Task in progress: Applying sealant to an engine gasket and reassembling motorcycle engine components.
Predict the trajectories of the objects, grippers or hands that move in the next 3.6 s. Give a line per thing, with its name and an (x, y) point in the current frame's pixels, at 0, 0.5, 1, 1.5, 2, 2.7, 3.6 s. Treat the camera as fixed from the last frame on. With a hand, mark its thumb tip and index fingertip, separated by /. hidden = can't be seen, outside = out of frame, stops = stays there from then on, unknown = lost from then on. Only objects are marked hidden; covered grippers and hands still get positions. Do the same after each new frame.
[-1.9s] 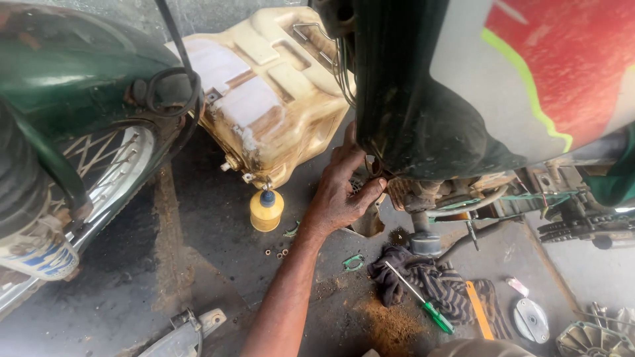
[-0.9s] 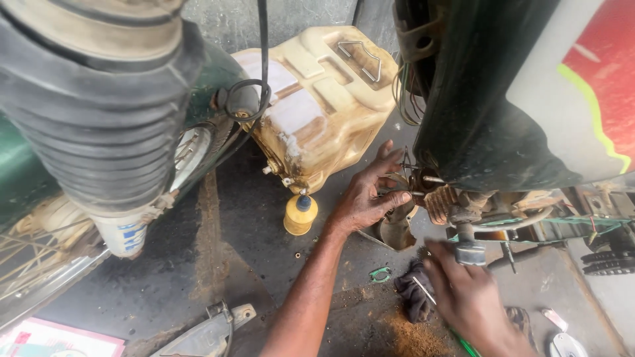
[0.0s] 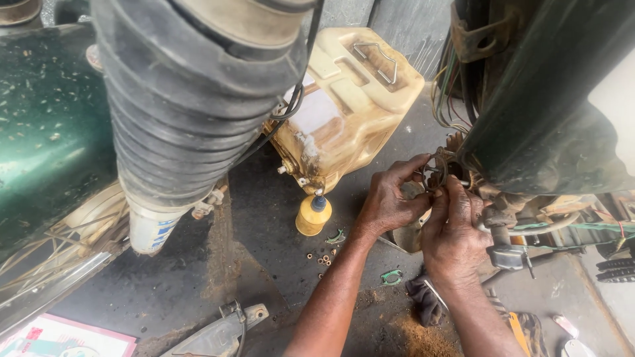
left hand: (428, 197)/(427, 154) (430, 202)/(431, 156) (439, 202)/(431, 153) (443, 186)/(431, 172) (438, 182)/(430, 162) (413, 189)/(400, 177) (401, 187)/(406, 164)
right hand: (442, 193)/(451, 178) (443, 198)/(452, 181) (445, 252)/(449, 242) (454, 303)/(454, 292) (438, 299)/(434, 285) (425, 189)/(410, 186) (535, 315)/(531, 299)

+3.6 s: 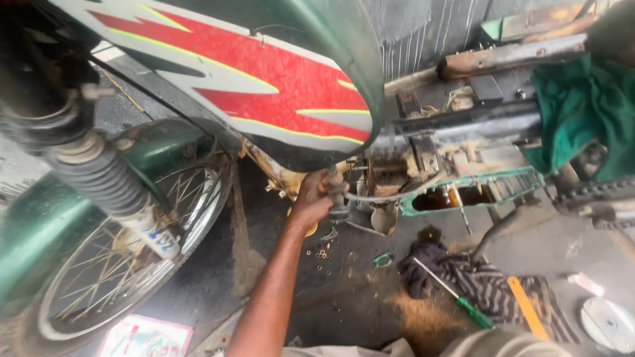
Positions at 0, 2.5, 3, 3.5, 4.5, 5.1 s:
left hand: (343, 196)/(345, 177) (364, 292)/(342, 257) (364, 288)/(342, 252) (361, 215)/(345, 182) (339, 187)/(347, 186) (333, 188)/(339, 185)

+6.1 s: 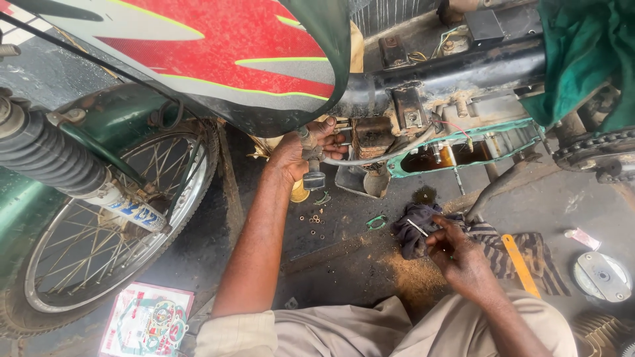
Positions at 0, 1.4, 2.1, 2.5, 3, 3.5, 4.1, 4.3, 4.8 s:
thin metal cylinder gasket: hidden hidden (337, 132) (353, 119) (348, 115) (336, 121) (343, 104) (334, 108) (323, 134)
left hand: (331, 121)/(337, 126) (332, 112)/(335, 118) (336, 144)/(312, 90) (355, 134)/(332, 82) (352, 134)/(331, 82) (351, 133)/(318, 87) (343, 116)/(349, 96) (321, 114)/(328, 100) (309, 130)/(320, 125)
right hand: (434, 253)/(434, 217) (435, 255)/(429, 228) (445, 257)/(445, 227) (443, 256)/(446, 229) (403, 235)/(394, 221) (356, 153)/(346, 130) (345, 150)/(341, 126) (345, 152)/(342, 126) (328, 158)/(324, 139)

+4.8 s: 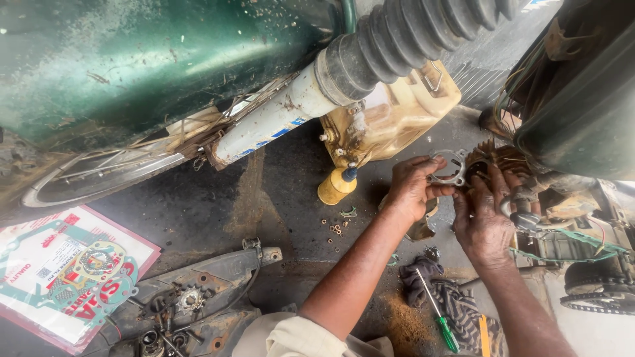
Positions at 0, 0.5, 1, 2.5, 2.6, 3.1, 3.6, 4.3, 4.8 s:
thin metal cylinder gasket: (446, 168) (457, 167) (458, 166) (460, 172) (461, 172) (463, 169) (471, 170) stops
left hand: (439, 158)/(443, 158) (451, 171)/(455, 171) (454, 169)/(454, 178) (447, 181)/(450, 159) (450, 182)/(449, 161) (451, 179)/(448, 158) (463, 180)/(463, 155) (464, 182)/(464, 151) (470, 179)/(468, 149)
right hand: (459, 192)/(474, 177) (465, 186)/(477, 174) (472, 185)/(475, 175) (474, 181)/(480, 170) (474, 181)/(482, 170) (478, 181)/(486, 169) (482, 185)/(488, 179) (469, 178)/(496, 150) (489, 184)/(498, 168)

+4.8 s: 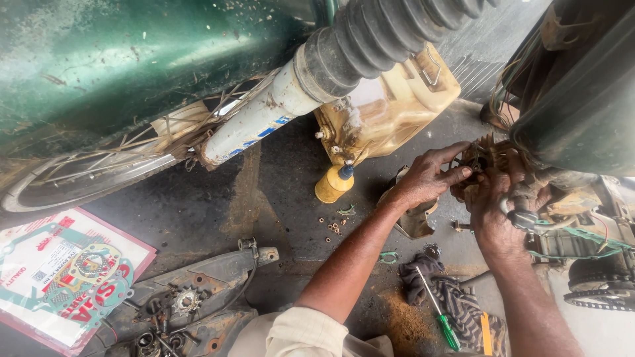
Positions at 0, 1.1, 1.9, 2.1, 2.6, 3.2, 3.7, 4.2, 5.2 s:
thin metal cylinder gasket: (469, 161) (459, 167) (460, 167) (461, 166) (459, 169) (459, 162) (458, 162) (462, 164) (466, 162)
left hand: (472, 173)/(470, 142) (450, 184)/(463, 143) (445, 186)/(449, 152) (447, 185)/(454, 158) (453, 193)/(453, 158) (445, 181)/(446, 178) (437, 181)/(436, 173) (440, 188)/(441, 180) (462, 181)/(459, 145)
right hand: (492, 178)/(501, 161) (483, 182)/(495, 163) (485, 183)/(493, 167) (487, 183)/(493, 166) (480, 182)/(486, 172) (443, 199)/(438, 173) (427, 178)/(435, 165) (434, 187)/(439, 174) (467, 199)/(465, 182)

